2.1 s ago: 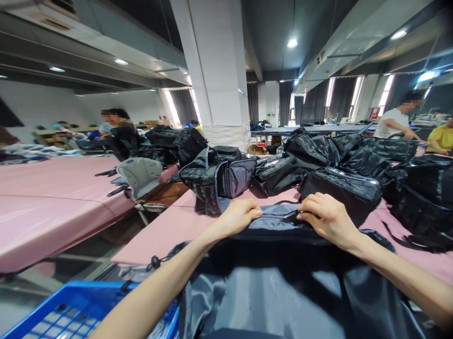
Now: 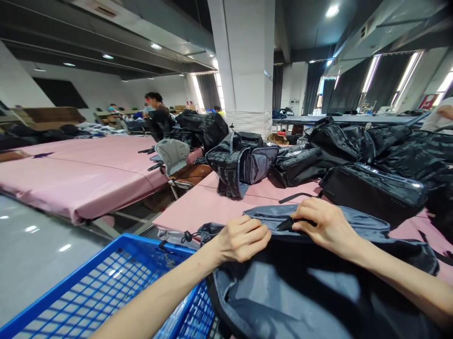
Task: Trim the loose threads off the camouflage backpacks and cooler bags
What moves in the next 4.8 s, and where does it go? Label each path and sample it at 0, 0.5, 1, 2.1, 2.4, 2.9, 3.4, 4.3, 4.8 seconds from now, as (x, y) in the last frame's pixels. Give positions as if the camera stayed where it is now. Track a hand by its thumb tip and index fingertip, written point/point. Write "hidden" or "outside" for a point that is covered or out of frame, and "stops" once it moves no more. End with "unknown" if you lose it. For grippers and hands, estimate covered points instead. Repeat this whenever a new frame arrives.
camouflage backpack with grey lining: (311, 281) (308, 280) (318, 285) (344, 296) (341, 297) (335, 299) (334, 297) (294, 235) (303, 228)
small black thread snips: (289, 223) (285, 223) (352, 239) (403, 245) (391, 246) (394, 248) (403, 226) (403, 268) (400, 213)
left hand: (266, 238)/(269, 237) (266, 237)/(270, 236) (266, 239)/(273, 238) (329, 230)/(326, 237) (328, 230)/(325, 236) (330, 231)/(327, 238) (362, 277)/(351, 258) (281, 184)/(279, 182) (276, 195)/(276, 194)
right hand: (294, 222)/(294, 220) (290, 222)/(289, 221) (360, 238)/(354, 236) (419, 245)/(411, 244) (406, 245)/(399, 242) (405, 247)/(396, 245) (418, 228)/(414, 221) (389, 258)/(379, 239) (397, 218)/(385, 209)

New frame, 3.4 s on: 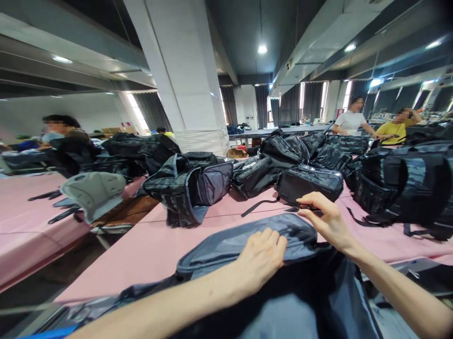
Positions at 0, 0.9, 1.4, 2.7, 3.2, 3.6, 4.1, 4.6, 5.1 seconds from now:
camouflage backpack with grey lining: (265, 287) (241, 243) (243, 234) (235, 234) stops
small black thread snips: (297, 208) (307, 240) (309, 198) (251, 213) (252, 213) (249, 212) (249, 213) (248, 212) (245, 213)
left hand: (286, 258)/(279, 246) (222, 198)/(221, 196) (214, 210)/(217, 209) (216, 207)/(221, 211) (216, 208)/(220, 212) (215, 210)/(220, 213) (216, 210)/(220, 214) (213, 211)/(218, 215) (210, 211)/(213, 214)
right hand: (304, 207)/(302, 202) (300, 235)/(292, 222) (308, 202)/(301, 198) (252, 211)/(253, 210) (252, 212)/(253, 210) (248, 212)/(249, 210) (250, 213)/(250, 211) (248, 211)/(249, 209) (246, 212)/(246, 211)

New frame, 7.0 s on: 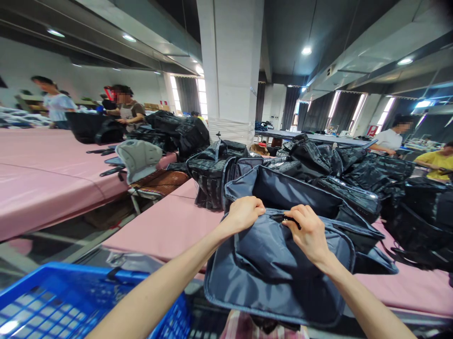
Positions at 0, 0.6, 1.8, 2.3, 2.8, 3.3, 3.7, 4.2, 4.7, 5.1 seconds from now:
small black thread snips: (283, 218) (282, 218) (284, 205) (283, 208) (283, 206) (283, 207) (284, 209) (286, 207) (293, 211) (290, 210)
left hand: (261, 209)/(263, 214) (260, 210)/(262, 214) (265, 205)/(266, 210) (264, 206)/(265, 212) (264, 207)/(265, 213) (263, 207)/(265, 212) (263, 208)/(265, 212) (265, 208)/(266, 212) (275, 208)/(276, 212) (273, 206)/(273, 211)
right hand: (286, 218)/(284, 218) (286, 219)/(284, 218) (289, 205)/(286, 203) (289, 204)/(285, 205) (288, 206)/(285, 205) (288, 206)/(286, 204) (287, 209)/(285, 207) (288, 208)/(287, 207) (296, 212)/(294, 208) (293, 210)/(291, 207)

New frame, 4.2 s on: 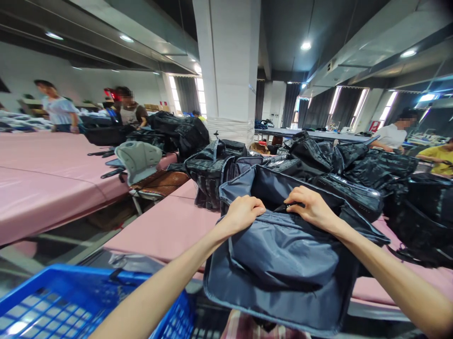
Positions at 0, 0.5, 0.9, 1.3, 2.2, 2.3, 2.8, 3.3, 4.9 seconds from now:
camouflage backpack with grey lining: (290, 245) (291, 244) (292, 243) (293, 245) (292, 247) (293, 246) (294, 245) (293, 245) (293, 232)
small black thread snips: (285, 207) (292, 211) (288, 211) (291, 209) (281, 212) (280, 212) (285, 214) (289, 211) outside
left hand: (262, 208)/(264, 213) (273, 208)/(274, 213) (271, 207)/(271, 211) (270, 211)/(272, 211) (271, 217)/(274, 215) (271, 217)/(274, 215) (272, 216)/(275, 213) (272, 211)/(272, 214) (250, 176)/(245, 176)
right hand: (287, 209)/(285, 207) (295, 212)/(293, 208) (291, 210)/(289, 207) (294, 208)/(292, 206) (292, 209)/(286, 209) (291, 211)/(284, 212) (290, 213)/(288, 212) (291, 210)/(289, 207) (444, 232)/(420, 227)

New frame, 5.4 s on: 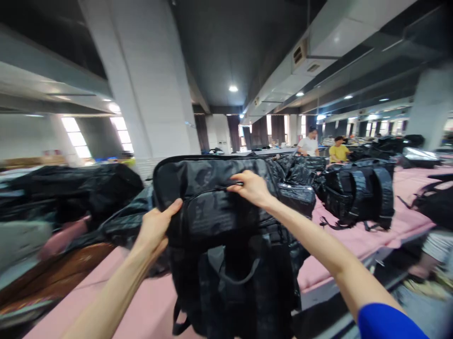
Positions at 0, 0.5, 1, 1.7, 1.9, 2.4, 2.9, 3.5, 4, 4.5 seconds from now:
camouflage backpack with grey lining: (234, 250) (239, 245) (243, 241) (250, 256) (255, 250) (257, 246) (246, 255) (247, 257) (251, 251) (251, 247)
small black thread snips: (237, 184) (236, 236) (235, 318) (260, 306) (282, 239) (276, 228) (307, 220) (313, 208) (292, 224) (285, 241)

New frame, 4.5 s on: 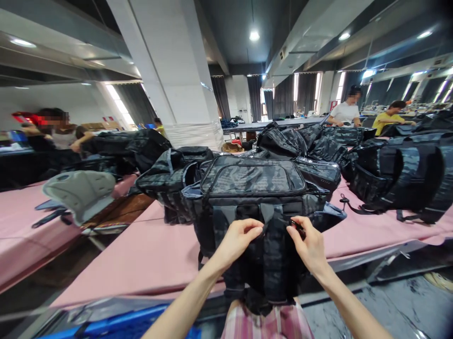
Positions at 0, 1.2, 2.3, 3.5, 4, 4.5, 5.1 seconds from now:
camouflage backpack with grey lining: (256, 226) (255, 230) (248, 232) (255, 228) (270, 222) stops
small black thread snips: (296, 226) (292, 227) (237, 222) (316, 251) (306, 195) (298, 214) (285, 247)
left hand: (263, 230)/(266, 232) (225, 241)/(223, 243) (223, 239)/(227, 230) (209, 240)/(208, 238) (238, 213)/(230, 203) (246, 227)/(247, 222) (265, 256)/(265, 252)
right hand: (291, 227)/(291, 222) (288, 229)/(289, 223) (243, 224)/(238, 219) (312, 244)/(314, 233) (302, 195)/(305, 195) unknown

